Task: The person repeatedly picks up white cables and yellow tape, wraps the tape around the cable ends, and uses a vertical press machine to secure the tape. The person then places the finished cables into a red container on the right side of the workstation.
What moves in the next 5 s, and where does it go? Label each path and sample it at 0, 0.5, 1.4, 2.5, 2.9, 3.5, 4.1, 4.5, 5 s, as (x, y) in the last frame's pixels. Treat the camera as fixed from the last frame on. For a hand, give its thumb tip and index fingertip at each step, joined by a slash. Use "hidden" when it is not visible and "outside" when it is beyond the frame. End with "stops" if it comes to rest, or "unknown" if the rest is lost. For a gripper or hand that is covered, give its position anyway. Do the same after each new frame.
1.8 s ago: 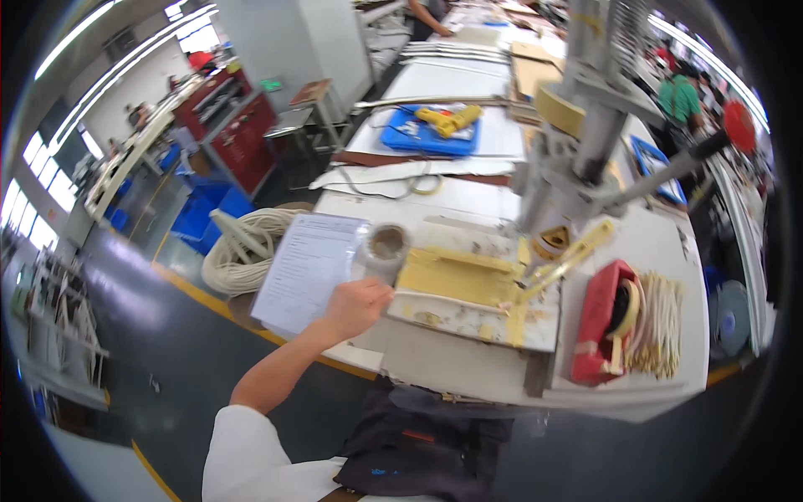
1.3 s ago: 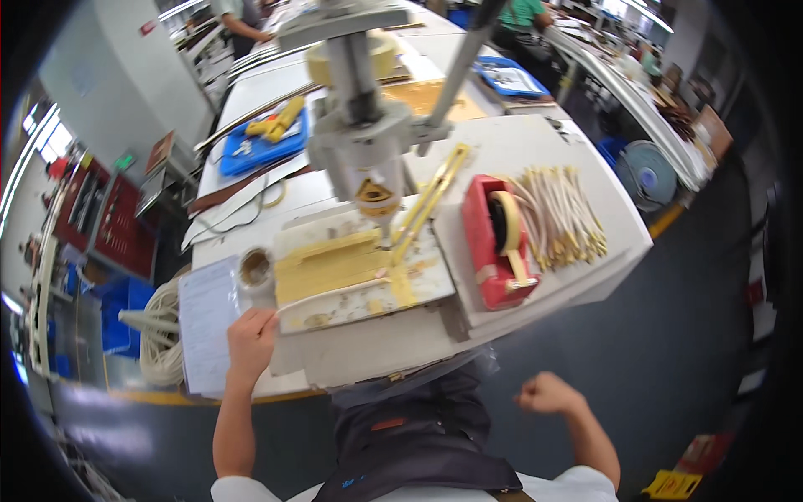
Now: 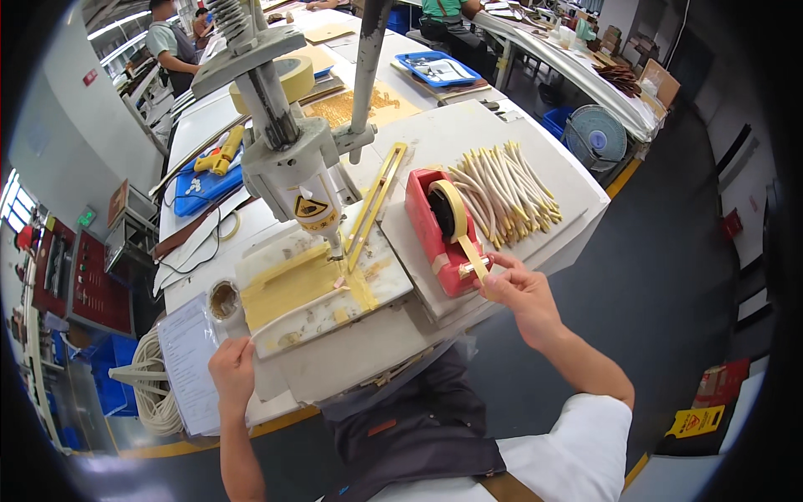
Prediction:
long white cord: (279, 319) (293, 353) (381, 370) (388, 394) (394, 390) (390, 380) (398, 379) (402, 383) (362, 372)
strip of yellow tape: (477, 264) (530, 293) (362, 394) (370, 412) (376, 407) (384, 400) (391, 388) (390, 393) (346, 392)
left hand: (249, 345)/(247, 339) (280, 380)/(278, 373) (358, 395)/(350, 383) (364, 400)/(369, 401) (385, 411)/(373, 404) (372, 400)/(392, 418) (376, 402)/(369, 382) (385, 405)/(391, 397) (346, 403)/(348, 392)
right hand: (488, 280)/(484, 291) (519, 303)/(511, 312) (364, 401)/(376, 401) (375, 412)/(378, 402) (390, 396)/(381, 393) (386, 389)/(369, 363) (393, 403)/(381, 377) (391, 397)/(388, 388) (396, 326)/(382, 327)

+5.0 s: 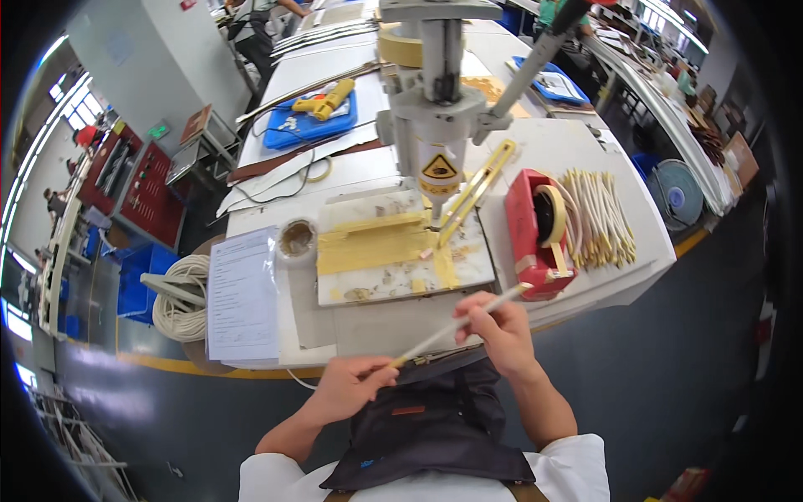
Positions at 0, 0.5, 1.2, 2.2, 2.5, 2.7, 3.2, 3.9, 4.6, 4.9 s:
long white cord: (420, 348) (383, 298) (402, 267) (420, 255) (416, 257) (418, 257) (416, 259) (386, 241) stops
press lever with red knob: (540, 56) (540, 56) (540, 56) (540, 56) (540, 56) (540, 56) (522, 135) (532, 60) (540, 56) (540, 56)
strip of yellow tape: (398, 363) (358, 313) (415, 258) (435, 241) (439, 236) (436, 239) (433, 241) hidden hidden hidden
left hand: (391, 373)/(395, 363) (353, 319)/(351, 313) (377, 290)/(380, 280) (400, 276)/(405, 265) (401, 274)/(405, 265) (407, 275)/(411, 267) (404, 276)/(406, 269) (382, 264)/(377, 250) stops
right hand: (472, 312)/(456, 309) (458, 241)/(460, 232) (451, 214)/(465, 203) (458, 213)/(473, 196) (465, 226)/(477, 202) (647, 82)/(621, 51) (695, 164)/(680, 179) outside (455, 238)/(448, 226) (465, 256)/(463, 247)

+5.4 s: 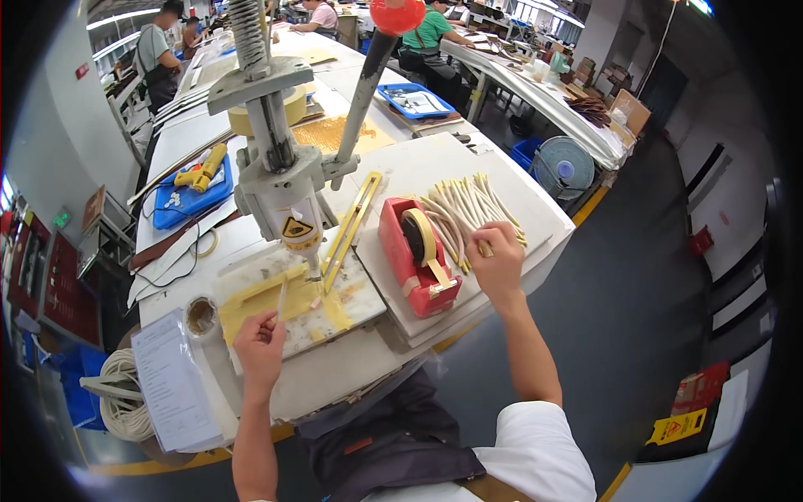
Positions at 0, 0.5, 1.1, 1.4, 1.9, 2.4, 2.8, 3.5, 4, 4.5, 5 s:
long white cord: (281, 304) (319, 350) (300, 412) (279, 360) (294, 402) (269, 343) (266, 337) (270, 334) (266, 334) (345, 357) (369, 346)
strip of yellow tape: hidden hidden hidden hidden hidden hidden hidden hidden hidden (444, 269) (456, 293)
left hand: (279, 324)/(275, 314) (309, 361)/(308, 357) (265, 441)/(256, 435) (238, 391)/(230, 384) (249, 453)/(236, 445) (216, 375)/(209, 365) (215, 364)/(215, 359) (229, 363)/(227, 357) (221, 370)/(219, 363) (305, 409)/(306, 407) (330, 392)/(330, 386)
right hand: (476, 238)/(478, 234) (407, 338)/(396, 324) (358, 386)/(347, 380) (341, 339)/(336, 329) (367, 346)/(360, 340) (343, 323)/(339, 313) (324, 320)/(323, 313) (324, 320)/(321, 312) (407, 314)/(403, 289) (446, 264)/(443, 276) (458, 306)/(454, 312)

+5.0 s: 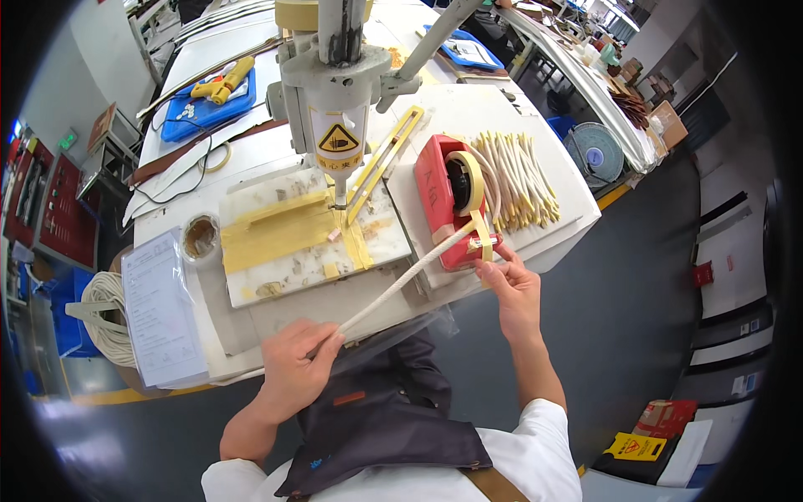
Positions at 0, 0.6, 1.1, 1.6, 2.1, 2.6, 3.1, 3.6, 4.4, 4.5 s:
long white cord: (389, 291) (388, 316) (392, 322) (404, 347) (400, 334) (412, 340) (407, 340) (396, 322) (330, 294) (329, 281)
strip of yellow tape: (487, 250) (377, 349) (371, 335) (374, 356) (383, 351) (396, 346) (385, 346) (386, 334) (337, 288) (338, 269)
left hand: (338, 337)/(338, 331) (358, 341)/(357, 328) (359, 344)/(359, 331) (372, 348)/(368, 340) (385, 361)/(376, 353) (384, 360)/(388, 351) (371, 357)/(374, 344) (376, 348)/(376, 342) (309, 323)/(309, 308) (304, 318)/(306, 311)
right hand: (487, 264)/(481, 269) (381, 350)/(391, 353) (377, 341)/(385, 343) (380, 360)/(390, 351) (396, 331)/(382, 329) (395, 340)/(394, 299) (390, 350)/(388, 338) (390, 335)/(395, 321) (385, 232)/(370, 231) (378, 215)/(370, 204)

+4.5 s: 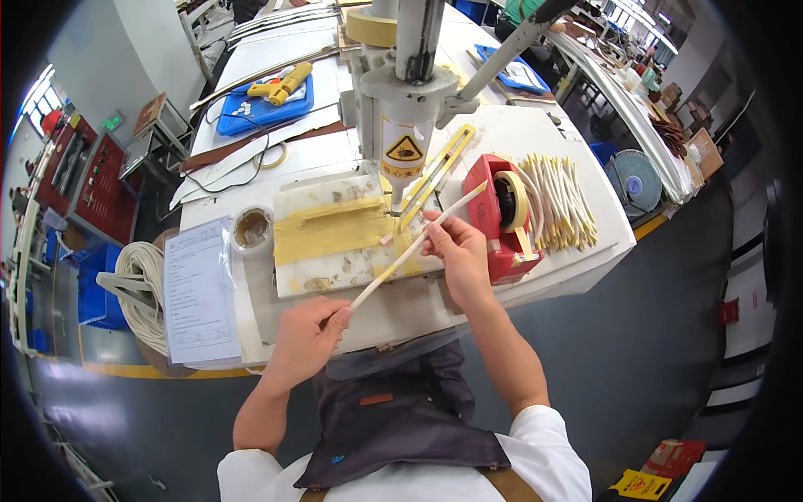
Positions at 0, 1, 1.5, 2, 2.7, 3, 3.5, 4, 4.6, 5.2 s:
long white cord: (376, 282) (370, 242) (373, 243) (371, 243) (383, 238) stops
press lever with red knob: (512, 48) (512, 48) (512, 48) (512, 48) (512, 48) (512, 48) (512, 48) (512, 48) (512, 48) (533, 68)
strip of yellow tape: (386, 272) (382, 230) (389, 230) (386, 232) (396, 227) stops
left hand: (349, 315)/(351, 308) (348, 270)/(350, 254) (347, 277)/(354, 254) (344, 271)/(352, 254) (357, 264)/(368, 247) (359, 264)/(371, 248) (360, 265)/(375, 244) stops
right hand: (430, 226)/(423, 214) (419, 190)/(447, 166) (418, 196)/(433, 179) (412, 203)/(429, 182) (413, 209)/(431, 181) (413, 209)/(432, 181) (413, 209)/(430, 180) (412, 208)/(429, 181) (420, 207)/(435, 179) (649, 16)/(625, 29)

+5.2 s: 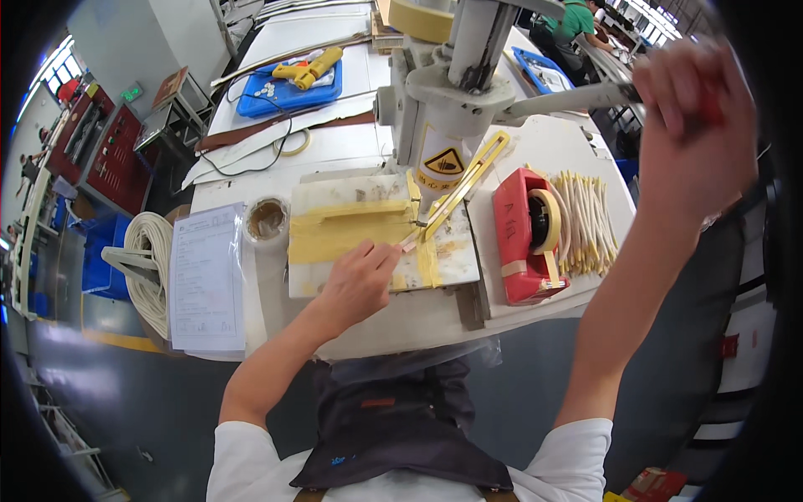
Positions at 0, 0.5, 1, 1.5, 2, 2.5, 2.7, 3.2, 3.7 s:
long white cord: (409, 240) (405, 241) (366, 232) (363, 229) (354, 245) (390, 385) (400, 391) (407, 398) (406, 405)
short white cord piece with taped ends: hidden (461, 195) (461, 195) (458, 179) (442, 245) (427, 347) (427, 357) (427, 352) (429, 350)
press lever with red knob: (602, 97) (588, 156) (580, 57) stops
left hand: (378, 273)/(399, 247) (376, 263)/(394, 244) (369, 248)/(363, 233) (365, 245)/(362, 237) (367, 257)/(371, 258) (413, 404)/(422, 397) (418, 408)/(429, 407) (424, 425)/(434, 401) (424, 421)/(428, 389)
right hand: (725, 70)/(701, 77) (711, 246)/(675, 247) (532, 195)/(537, 165) (435, 228)/(429, 215) (444, 269)/(444, 257) (444, 287)/(427, 291) (433, 285)/(421, 298) (430, 288)/(414, 292) (445, 294)/(421, 297)

